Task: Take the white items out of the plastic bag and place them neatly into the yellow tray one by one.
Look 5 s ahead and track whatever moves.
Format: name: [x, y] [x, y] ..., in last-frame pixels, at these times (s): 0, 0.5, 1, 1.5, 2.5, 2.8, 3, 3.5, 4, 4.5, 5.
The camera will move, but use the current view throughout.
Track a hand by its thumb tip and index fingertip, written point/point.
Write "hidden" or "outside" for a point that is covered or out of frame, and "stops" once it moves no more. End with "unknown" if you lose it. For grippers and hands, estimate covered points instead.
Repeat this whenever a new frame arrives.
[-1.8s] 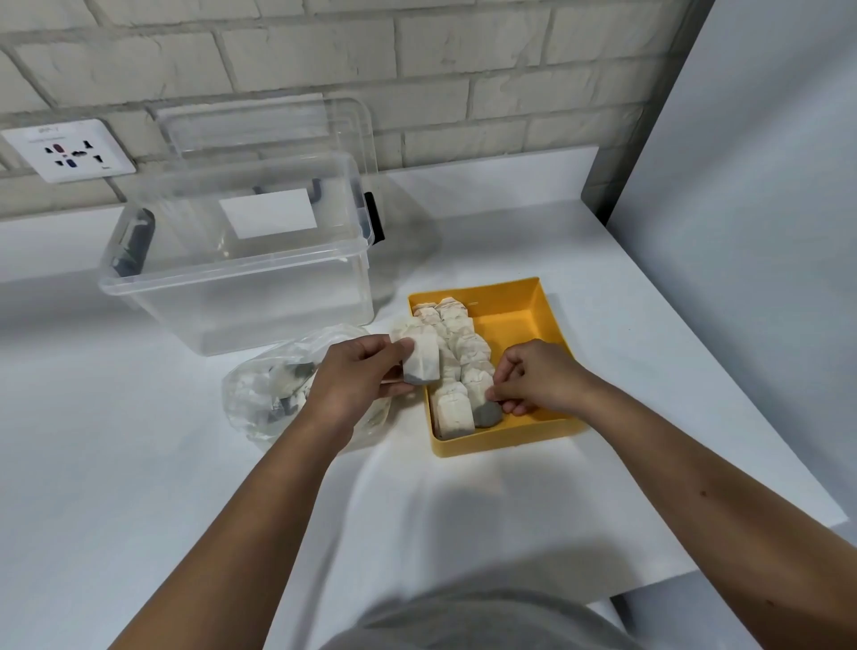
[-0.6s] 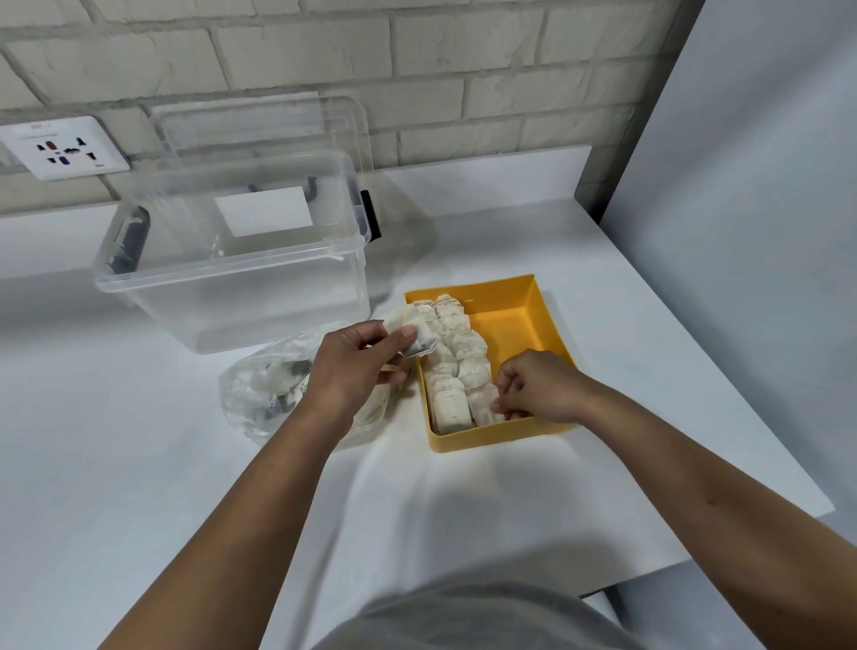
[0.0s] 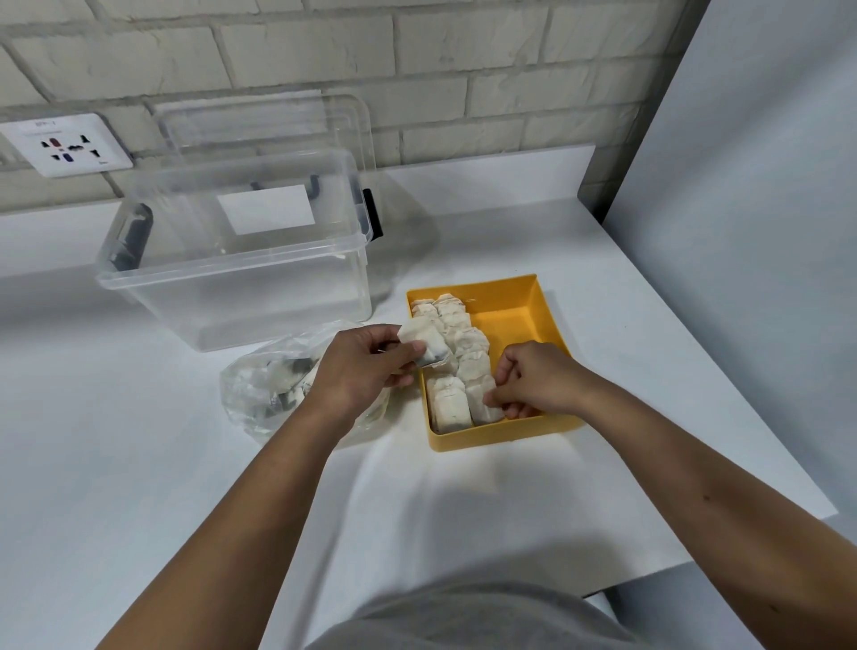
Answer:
clear plastic bag: [285, 386] [285, 386] [285, 386] [285, 386] [286, 401] [279, 401] [291, 401] stops
white tea bag: [424, 343] [469, 358] [484, 402] stops
white tea bag: hidden hidden hidden hidden hidden [291, 377] [278, 368] [261, 353] [281, 351] hidden hidden
white tea bag: hidden hidden hidden hidden hidden hidden [324, 377] [317, 383] [315, 373] [297, 356] [267, 351]
left hand: [421, 347]/[418, 356] [451, 352]/[447, 355] [393, 332]/[397, 335] [310, 329]/[314, 330] [320, 398]/[308, 390] [292, 374]/[279, 363] [276, 370]/[272, 362] [250, 344]/[259, 350] [263, 339]/[277, 347] [298, 365]/[298, 360] [263, 351]/[262, 354]
right hand: [487, 400]/[499, 385] [476, 374]/[489, 369] [489, 420]/[502, 415] [390, 356]/[398, 348] [342, 374]/[336, 378] [333, 364]/[326, 350] [317, 378]/[323, 357] [309, 391]/[320, 366] [319, 375]/[325, 370] [298, 348]/[309, 342] [301, 398]/[302, 394]

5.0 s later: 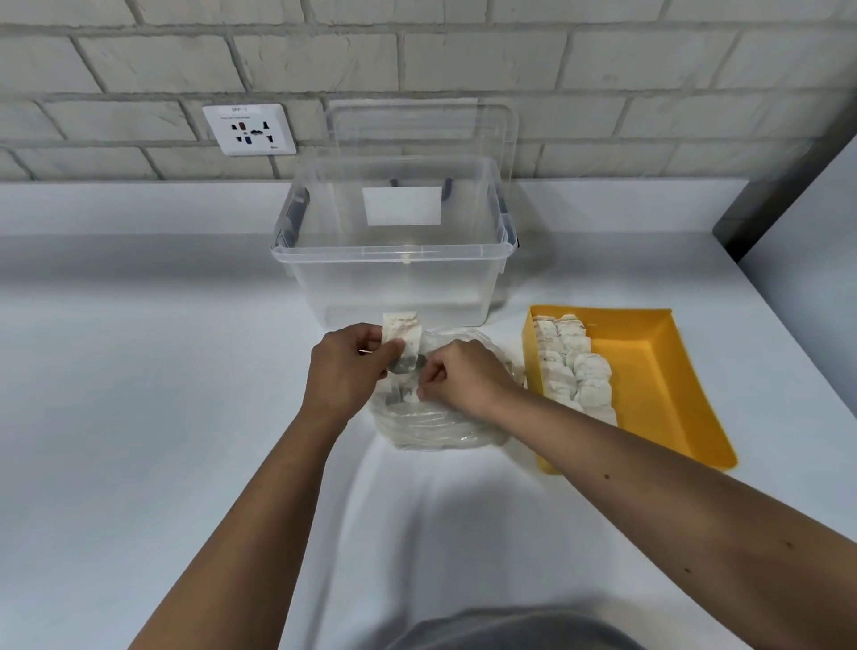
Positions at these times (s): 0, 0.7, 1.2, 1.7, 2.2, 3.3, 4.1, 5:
white tea bag: [402, 340] [414, 335] [504, 358] [558, 369] [561, 374] [614, 342] [608, 336] [613, 346]
white tea bag: hidden [449, 377] [559, 375] [614, 439] [608, 435] stops
left hand: [398, 340]/[396, 343] [405, 332]/[404, 340] [499, 354]/[496, 363] [552, 362]/[549, 373] [560, 369]/[551, 376] [557, 334]/[553, 345] [557, 340]/[552, 347] [559, 333]/[559, 339]
right hand: [420, 390]/[421, 387] [460, 373]/[446, 363] [567, 357]/[553, 349] [613, 434]/[605, 427] [598, 406]/[602, 394] [624, 336]/[631, 338] [621, 310]/[627, 312] [626, 342]/[631, 348]

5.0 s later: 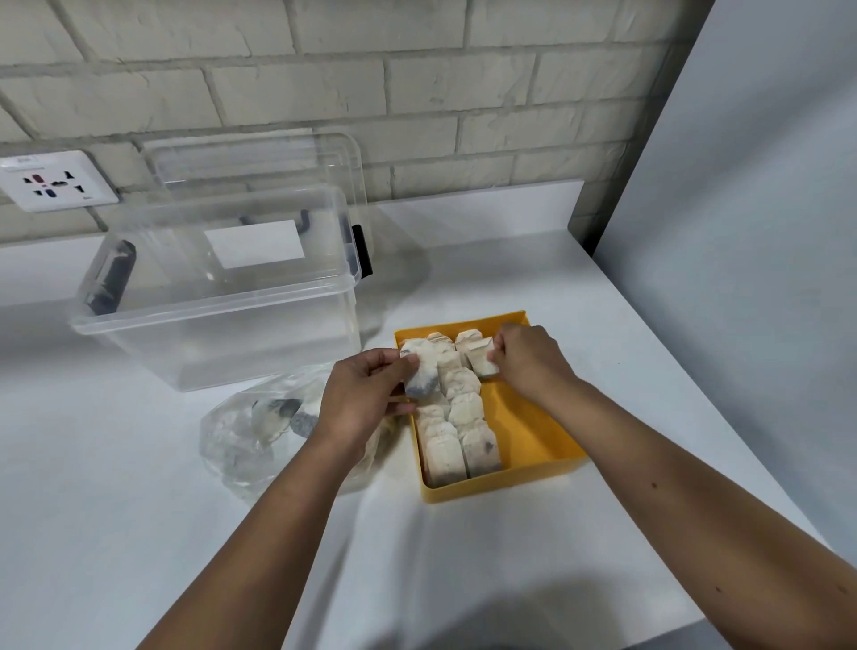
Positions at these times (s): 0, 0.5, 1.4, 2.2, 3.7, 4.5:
clear plastic bag: [279, 433] [279, 433] [279, 433] [279, 433] [317, 448] [299, 447]
white tea bag: [420, 369] [422, 371] [488, 351] [478, 362] [457, 369] [457, 369]
white tea bag: hidden hidden hidden hidden [333, 406] [312, 387]
left hand: [413, 358]/[416, 364] [416, 362]/[416, 370] [461, 355]/[463, 359] [413, 352]/[416, 356] [328, 429]/[313, 375] [284, 379]/[299, 367]
right hand: [491, 351]/[497, 356] [494, 351]/[496, 355] [504, 350]/[510, 354] [486, 357]/[498, 354] [343, 405]/[355, 399] [319, 376]/[325, 383]

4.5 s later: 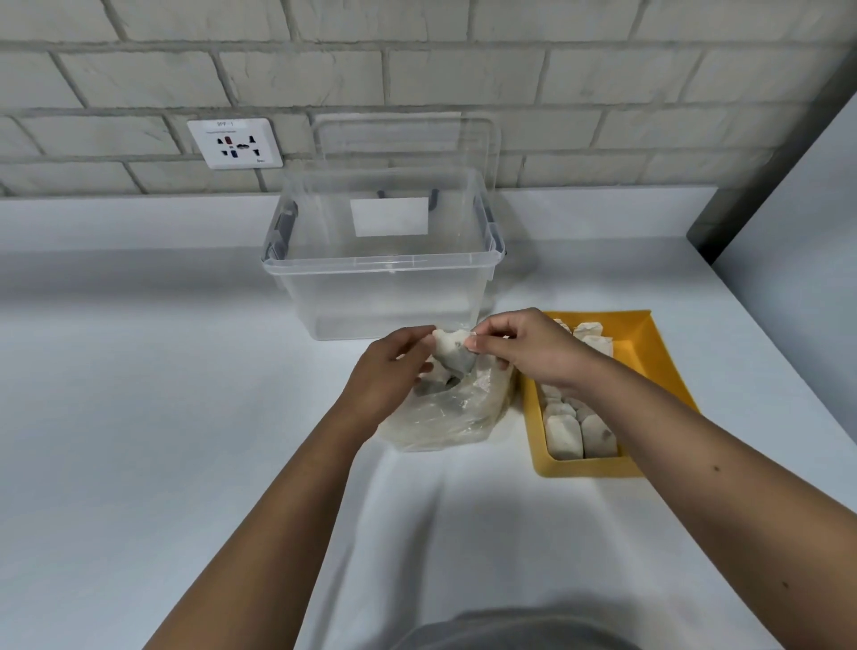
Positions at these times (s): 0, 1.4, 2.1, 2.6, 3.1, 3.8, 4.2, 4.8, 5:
white tea bag: hidden [428, 346] [399, 340] [413, 338] hidden hidden hidden hidden hidden
white tea bag: hidden hidden [428, 380] [435, 357] [412, 345] [397, 340] [430, 312] [550, 331] [554, 330]
white tea bag: hidden hidden hidden hidden hidden hidden [477, 341] [625, 374] [610, 376]
left hand: [430, 338]/[438, 330] [417, 343]/[420, 341] [388, 336]/[392, 334] [411, 338]/[417, 337] [401, 341]/[399, 341] [388, 340]/[390, 342] [419, 313]/[422, 317] [532, 330]/[534, 337] [537, 329]/[539, 336]
right hand: [465, 339]/[466, 347] [443, 320]/[448, 322] [435, 376]/[440, 355] [436, 342]/[439, 335] [430, 329]/[435, 335] [426, 382]/[429, 376] [487, 326]/[482, 330] [637, 365]/[631, 362] [621, 367]/[614, 364]

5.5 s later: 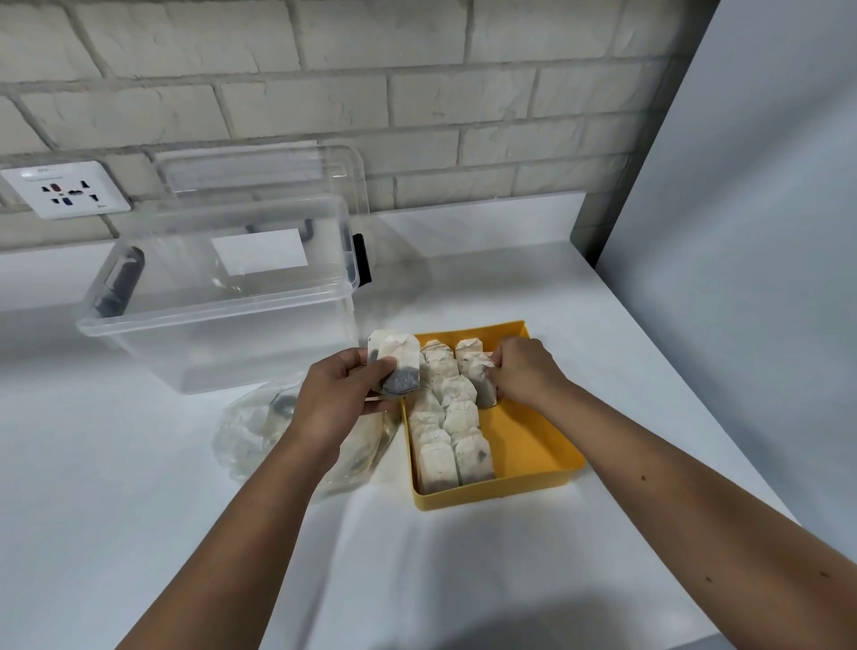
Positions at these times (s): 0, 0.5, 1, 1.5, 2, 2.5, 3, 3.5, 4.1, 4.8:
white tea bag: hidden hidden hidden hidden hidden hidden [412, 360] [411, 363] [466, 361] [493, 405]
white tea bag: hidden hidden hidden [414, 363] [411, 364] [418, 367] [504, 385] [490, 393] [490, 404] hidden
white tea bag: [396, 363] [398, 365] [429, 370] [505, 384] [482, 385] [484, 394] [484, 394] hidden hidden hidden
left hand: [387, 360]/[394, 365] [390, 362]/[395, 366] [426, 367]/[427, 373] [412, 357]/[411, 362] [402, 359]/[405, 372] [411, 361]/[414, 370] [412, 352]/[415, 361] [403, 357]/[410, 370] [460, 356]/[459, 366] [397, 358]/[402, 360]
right hand: [489, 368]/[495, 372] [480, 363]/[482, 357] [441, 359]/[451, 360] [519, 373]/[519, 380] [492, 379]/[497, 378] [458, 366]/[464, 355] [509, 377]/[510, 376] [503, 387]/[499, 384] [475, 384]/[476, 359] [501, 415]/[506, 407]

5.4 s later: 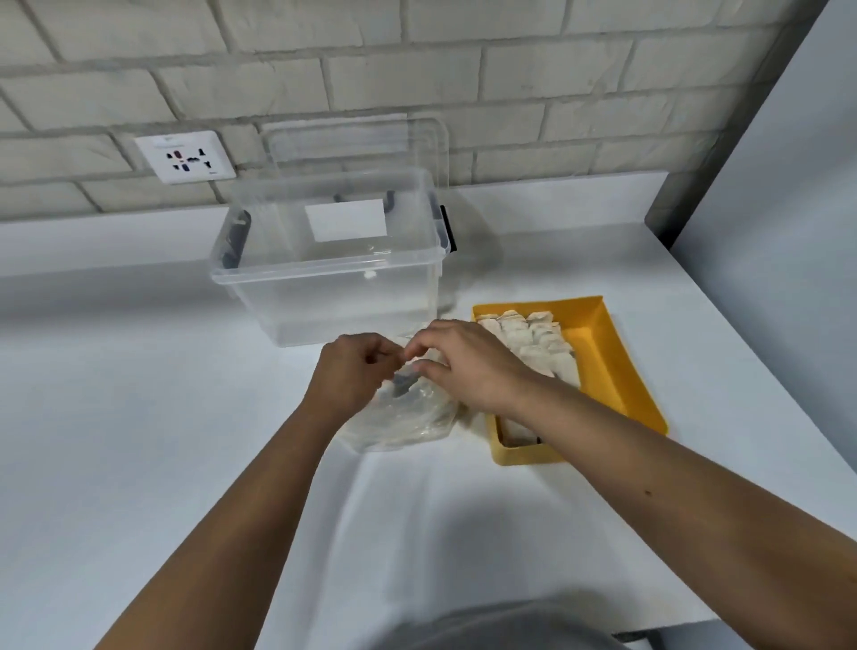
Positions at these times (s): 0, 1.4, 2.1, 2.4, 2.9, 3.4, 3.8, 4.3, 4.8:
clear plastic bag: [399, 405] [386, 413] stops
white tea bag: hidden hidden [392, 344] [384, 354] [376, 356] [370, 355] hidden hidden hidden
white tea bag: hidden hidden [416, 368] [399, 410] [399, 410] [401, 395] [393, 362] [344, 356] [343, 356]
left hand: [395, 360]/[400, 363] [346, 367]/[348, 358] [343, 328]/[354, 332] [374, 336]/[394, 374] [350, 346]/[360, 355] [345, 342]/[353, 350] [382, 346]/[388, 354] [338, 356]/[336, 356] [333, 353]/[334, 355]
right hand: [411, 365]/[402, 359] [406, 392]/[387, 376] [405, 355]/[408, 345] [401, 361]/[400, 343] [406, 379]/[407, 358] [409, 383]/[392, 393] [396, 354]/[381, 329] [396, 376]/[388, 376] [384, 392]/[385, 396]

